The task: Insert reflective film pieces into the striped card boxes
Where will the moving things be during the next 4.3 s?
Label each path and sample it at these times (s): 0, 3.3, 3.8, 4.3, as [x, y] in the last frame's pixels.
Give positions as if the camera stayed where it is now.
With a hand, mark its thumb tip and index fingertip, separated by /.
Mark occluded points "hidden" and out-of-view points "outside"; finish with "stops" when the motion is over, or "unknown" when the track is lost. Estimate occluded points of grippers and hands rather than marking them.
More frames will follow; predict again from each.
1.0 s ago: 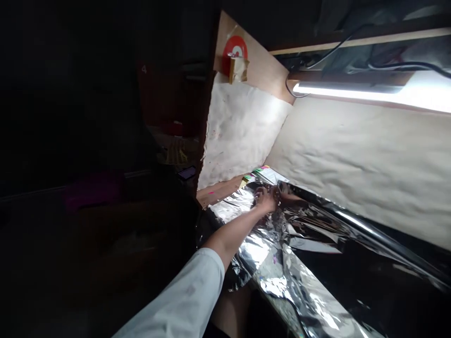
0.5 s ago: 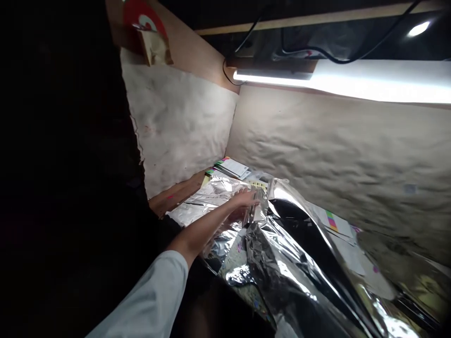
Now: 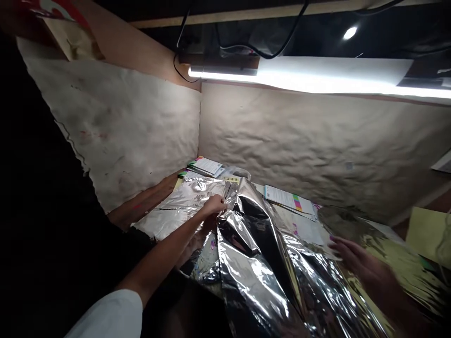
silver reflective film piece: [259, 265] [302, 285] [282, 327] [270, 238]
left hand: [230, 206]/[224, 207] [237, 223]/[241, 216] [233, 300]/[244, 305] [239, 247]/[233, 247]

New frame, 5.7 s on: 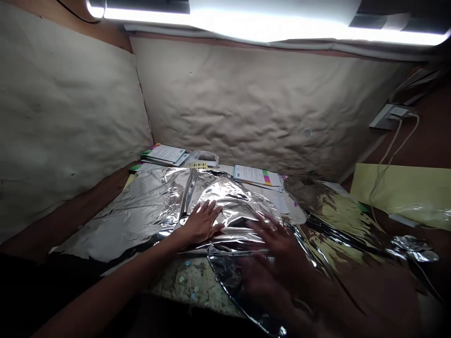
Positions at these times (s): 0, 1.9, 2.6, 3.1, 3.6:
silver reflective film piece: [233, 218] [232, 219] [238, 250] [231, 261] [237, 243]
right hand: [253, 252]/[248, 223] [242, 190]/[247, 187] [267, 274]/[253, 264] [264, 286]/[250, 273] [256, 247]/[258, 260]

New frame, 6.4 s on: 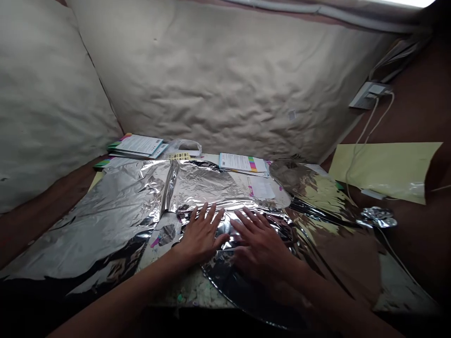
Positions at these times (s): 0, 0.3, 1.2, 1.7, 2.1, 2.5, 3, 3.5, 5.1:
silver reflective film piece: [229, 227] [221, 227] [228, 286] [234, 239] [234, 246] [239, 259] [249, 264] [247, 250] hidden
left hand: [228, 235]/[224, 210] [212, 229]/[209, 205] [231, 270]/[242, 255] [221, 258]/[219, 248] [219, 268]/[213, 284] [223, 286]/[235, 259] [228, 276]/[239, 259] [230, 250]/[225, 245] [252, 277]/[268, 259]
right hand: [243, 241]/[237, 217] [240, 234]/[238, 211] [262, 315]/[234, 291] [247, 253]/[248, 238] [247, 265]/[255, 235] [257, 287]/[257, 249] [265, 280]/[254, 268] [255, 241]/[265, 260] unknown

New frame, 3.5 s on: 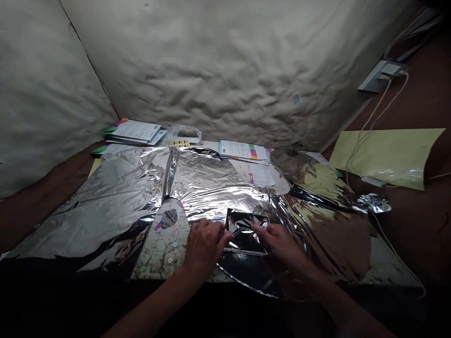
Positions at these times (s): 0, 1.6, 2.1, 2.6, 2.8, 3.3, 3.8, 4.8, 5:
silver reflective film piece: [246, 232] hidden [317, 178] [256, 175] [260, 178] [254, 178] [258, 180] hidden hidden
white card box with colored stripe: [243, 150] [243, 150] [245, 150] [239, 198] [239, 199] [231, 199] [220, 193] [216, 183] [214, 185]
left hand: [230, 232]/[226, 227] [250, 256]/[266, 240] [236, 162]/[234, 158] [224, 217]/[223, 184] [225, 217]/[222, 183] [225, 225]/[228, 180] [224, 214]/[231, 175] [220, 202]/[224, 168] [222, 202]/[225, 169]

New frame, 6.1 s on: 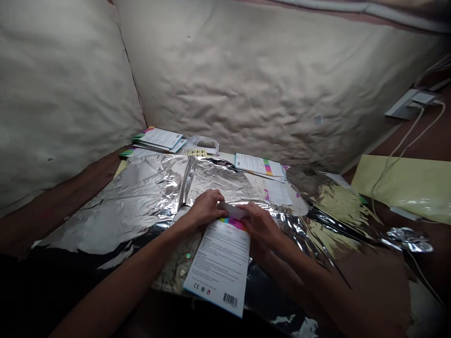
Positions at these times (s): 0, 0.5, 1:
white card box with colored stripe: [221, 261] [224, 266] [231, 266]
left hand: [227, 214]/[225, 207] [221, 215]/[225, 216] [229, 217]/[229, 219]

